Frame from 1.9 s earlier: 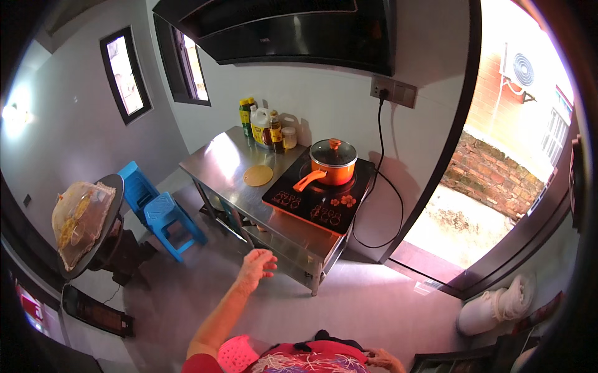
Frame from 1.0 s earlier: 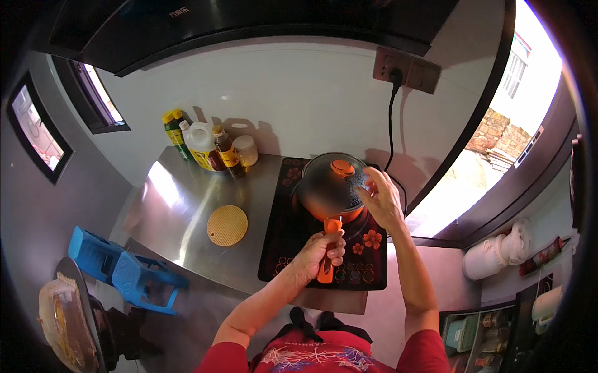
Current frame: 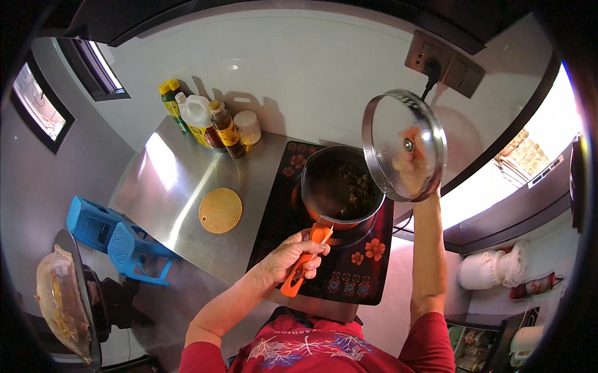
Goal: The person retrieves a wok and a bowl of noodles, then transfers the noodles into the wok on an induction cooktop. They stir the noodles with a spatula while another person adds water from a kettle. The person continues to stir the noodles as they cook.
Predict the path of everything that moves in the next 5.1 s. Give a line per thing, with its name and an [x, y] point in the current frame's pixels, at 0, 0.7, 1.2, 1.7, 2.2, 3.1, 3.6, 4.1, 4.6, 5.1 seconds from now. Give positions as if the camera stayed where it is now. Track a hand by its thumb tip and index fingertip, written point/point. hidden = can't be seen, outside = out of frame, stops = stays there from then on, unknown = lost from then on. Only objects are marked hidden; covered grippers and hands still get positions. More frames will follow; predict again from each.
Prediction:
orange saucepan: [342, 188] [334, 196] [339, 198] [286, 206] [148, 188] [102, 188] [115, 160] [147, 154] [157, 159] [155, 155]
glass lid with orange knob: [405, 146] [341, 183] [345, 183] [288, 192] [146, 180] [97, 182] [110, 155] [141, 146] [146, 148] [143, 145]
round yellow trivet: [221, 210] [221, 210] [221, 210] [221, 210] [221, 210] [168, 180] [172, 166] hidden hidden hidden
left hand: [324, 243]/[327, 235] [340, 235]/[335, 233] [338, 230]/[333, 234] [283, 247]/[281, 244] [147, 225]/[150, 217] [102, 220]/[107, 214] [111, 190]/[114, 188] [137, 178]/[140, 174] [136, 172]/[147, 176] [131, 195]/[132, 199]
right hand: [421, 140]/[408, 132] [342, 176]/[349, 161] [385, 179]/[381, 172] [330, 194]/[325, 180] [247, 212]/[267, 200] [173, 173]/[175, 172] [178, 166]/[185, 160] [199, 205]/[200, 196] [190, 204]/[199, 194] [184, 246]/[184, 234]

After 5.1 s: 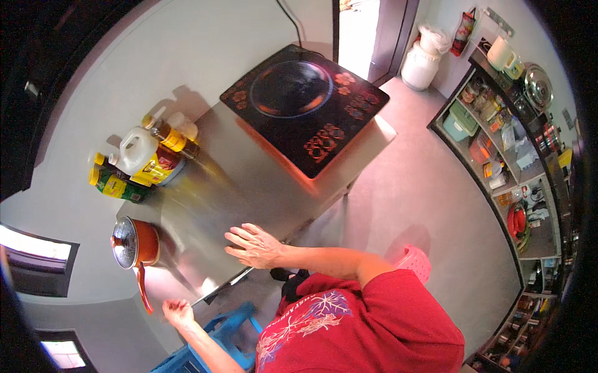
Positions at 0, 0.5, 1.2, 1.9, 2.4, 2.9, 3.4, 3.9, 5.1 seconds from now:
left hand: [162, 299]/[166, 300] [266, 239]/[266, 238] [391, 253]/[381, 255] [414, 240]/[408, 242] [408, 227]/[406, 229] [409, 226]/[407, 228] [411, 227]/[409, 229] [413, 231]/[412, 234] [411, 234]/[410, 236]
right hand: [242, 259]/[229, 248] [370, 253]/[370, 250] [389, 232]/[383, 230] [351, 200]/[342, 186] [324, 181]/[322, 172] [322, 182]/[326, 179] [317, 172]/[316, 161] [303, 150]/[302, 145] [326, 178]/[328, 173]

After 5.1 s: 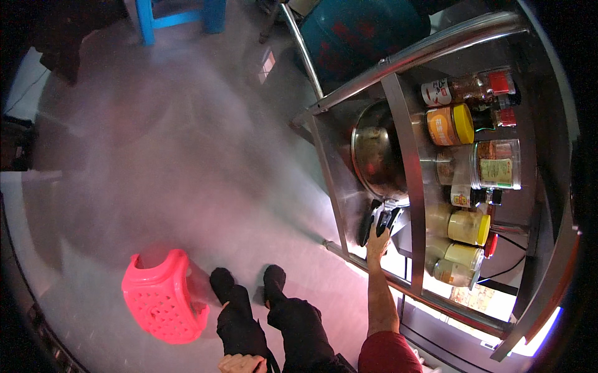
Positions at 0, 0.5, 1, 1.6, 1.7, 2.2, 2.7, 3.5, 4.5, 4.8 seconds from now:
steel wok with black handle: [381, 151] [344, 177] [115, 322] hidden hidden hidden hidden hidden hidden hidden
left hand: [264, 361]/[262, 361] [264, 367]/[263, 361] [238, 351]/[254, 345] unknown
right hand: [373, 225]/[377, 231] [352, 264]/[359, 263] outside/[286, 360] unknown

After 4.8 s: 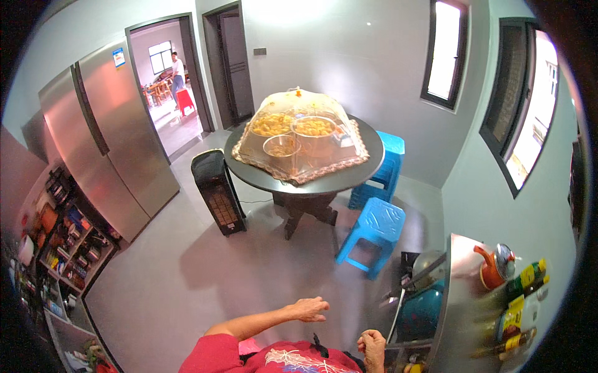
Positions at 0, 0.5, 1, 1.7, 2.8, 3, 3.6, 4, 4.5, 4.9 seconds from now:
mesh food cover: [299, 133] [299, 133] [294, 137] [285, 121] [293, 129] [286, 128] [258, 109] [258, 109] hidden hidden
steel bowl of noodles: [281, 149] [281, 149] [281, 149] [281, 149] [251, 170] [256, 164] [252, 148] [245, 134] [258, 154] [260, 175]
left hand: [324, 320]/[327, 309] [301, 257]/[299, 251] [272, 201]/[271, 201] [271, 175]/[274, 180] [232, 196]/[239, 194] [239, 191]/[247, 190] [239, 173]/[251, 177] [240, 150]/[252, 159] [264, 164]/[272, 177] [274, 185]/[272, 192]
right hand: [364, 334]/[364, 334] [345, 250]/[344, 254] [297, 186]/[305, 183] [302, 173]/[306, 173] [298, 181]/[303, 183] [300, 189]/[303, 190] [280, 232]/[280, 234] [240, 220]/[242, 223] [234, 220]/[235, 224] [245, 224]/[246, 228]

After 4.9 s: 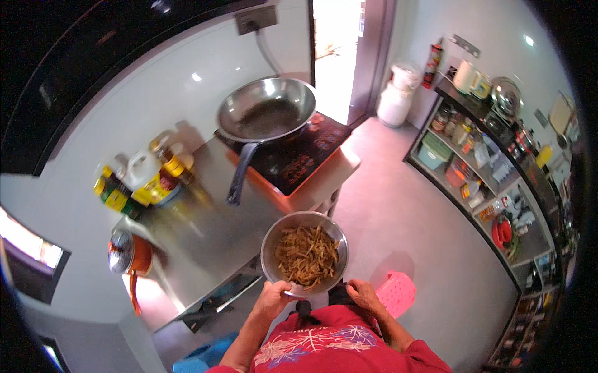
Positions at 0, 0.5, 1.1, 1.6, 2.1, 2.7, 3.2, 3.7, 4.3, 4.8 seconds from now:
steel bowl of noodles: [305, 254] [313, 251] [380, 216] [450, 211] [513, 221] [545, 204] [550, 195] [558, 197] [552, 195] [560, 195]
left hand: [289, 286]/[296, 282] [298, 270]/[306, 260] [355, 233]/[362, 225] [419, 215]/[428, 214] [489, 220]/[491, 222] [526, 207]/[528, 206] [535, 201]/[534, 195] [544, 208]/[543, 207] [538, 209]/[536, 208] [547, 209]/[544, 202]
right hand: [348, 286]/[348, 284] [336, 254]/[332, 255] [378, 234]/[380, 231] [420, 231]/[422, 229] [484, 238]/[488, 234] [527, 231]/[526, 229] [573, 202]/[573, 201] unknown

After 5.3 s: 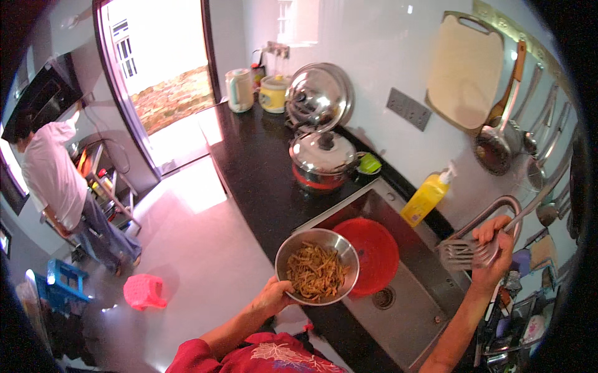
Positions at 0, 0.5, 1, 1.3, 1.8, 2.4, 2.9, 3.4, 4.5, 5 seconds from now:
steel bowl of noodles: [317, 267] [225, 260] [154, 250] [133, 233] [119, 210] [105, 176] [100, 160] [101, 159] [112, 151] [125, 145]
slotted metal spatula: [495, 238] [315, 237] [163, 201] [156, 188] [120, 153] [102, 149] [100, 137] [97, 139] [104, 133] [116, 120]
left hand: [293, 290]/[302, 275] [208, 283]/[216, 272] [148, 270]/[154, 266] [131, 250]/[134, 244] [118, 222]/[119, 220] [102, 185]/[104, 184] [99, 167]/[98, 167] [98, 166]/[98, 166] [107, 161]/[107, 160] [119, 152]/[120, 152]
right hand: [503, 230]/[498, 229] [363, 205]/[354, 226] [173, 184]/[176, 189] [166, 176]/[164, 177] [136, 142]/[136, 145] [112, 151]/[110, 150] [110, 137]/[107, 137] [107, 142]/[102, 141] [116, 133]/[111, 133] [127, 120]/[124, 121]

